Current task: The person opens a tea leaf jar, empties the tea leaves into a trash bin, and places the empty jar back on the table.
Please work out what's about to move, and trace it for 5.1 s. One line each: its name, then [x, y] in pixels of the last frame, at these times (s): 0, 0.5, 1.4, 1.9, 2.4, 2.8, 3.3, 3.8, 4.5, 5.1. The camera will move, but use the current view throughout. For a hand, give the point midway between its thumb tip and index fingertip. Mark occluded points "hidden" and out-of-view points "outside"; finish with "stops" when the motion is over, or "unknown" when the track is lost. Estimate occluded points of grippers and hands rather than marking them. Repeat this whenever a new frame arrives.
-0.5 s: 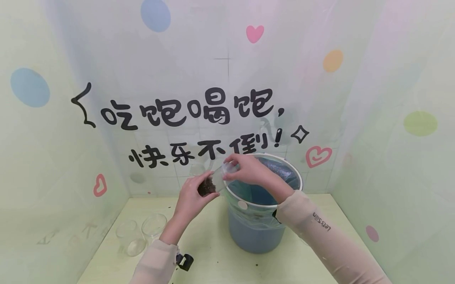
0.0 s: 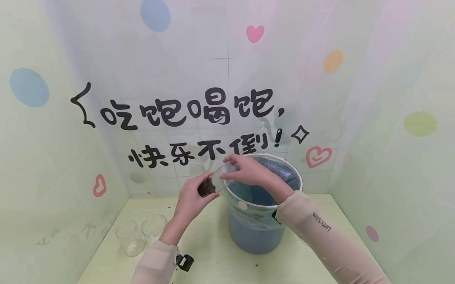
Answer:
small clear jar lid: [229, 170] [232, 170] [230, 171] [233, 172] [239, 169] [245, 170] [251, 169] [259, 169] [270, 171] [290, 171]
right hand: [216, 169] [220, 171] [220, 168] [222, 172] [228, 171] [234, 171] [240, 172] [247, 170] [259, 173] [279, 171]

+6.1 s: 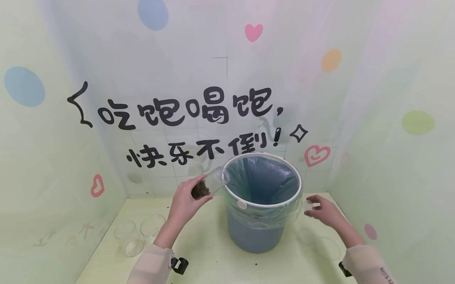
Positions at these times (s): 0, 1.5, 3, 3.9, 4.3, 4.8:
small clear jar lid: [309, 206] [305, 248] [309, 249] stops
right hand: [300, 205] [299, 249] [302, 236] [308, 194] [301, 177] [290, 170]

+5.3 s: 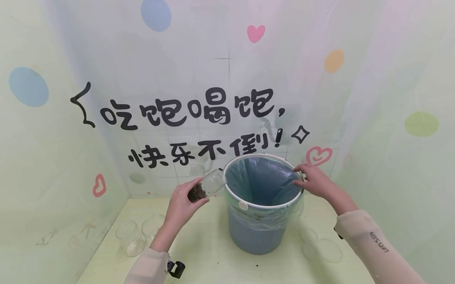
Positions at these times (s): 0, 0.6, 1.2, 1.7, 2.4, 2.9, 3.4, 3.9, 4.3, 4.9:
clear tea leaf jar: [206, 185] [206, 184] [205, 168] [205, 139] [220, 128] [227, 126] [229, 124] [231, 122] [232, 122] [233, 125]

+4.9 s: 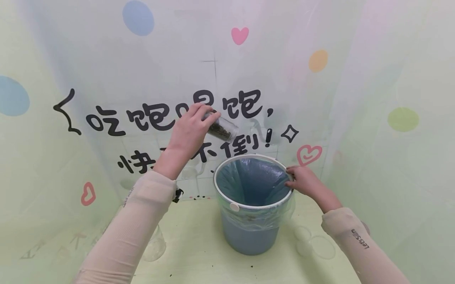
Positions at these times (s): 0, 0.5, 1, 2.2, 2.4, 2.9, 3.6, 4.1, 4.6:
clear tea leaf jar: [220, 127] [222, 128] [223, 129] [226, 134] [226, 134] [232, 143] [236, 148] [234, 150] [231, 157]
left hand: [205, 119] [206, 120] [208, 120] [213, 123] [213, 123] [220, 130] [226, 138] [221, 141] [218, 146]

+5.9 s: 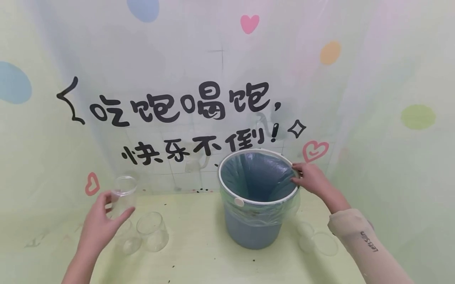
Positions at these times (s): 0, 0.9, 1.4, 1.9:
clear tea leaf jar: [123, 198] [124, 255] [134, 252] [135, 249]
left hand: [121, 199] [121, 255] [129, 255] [124, 253]

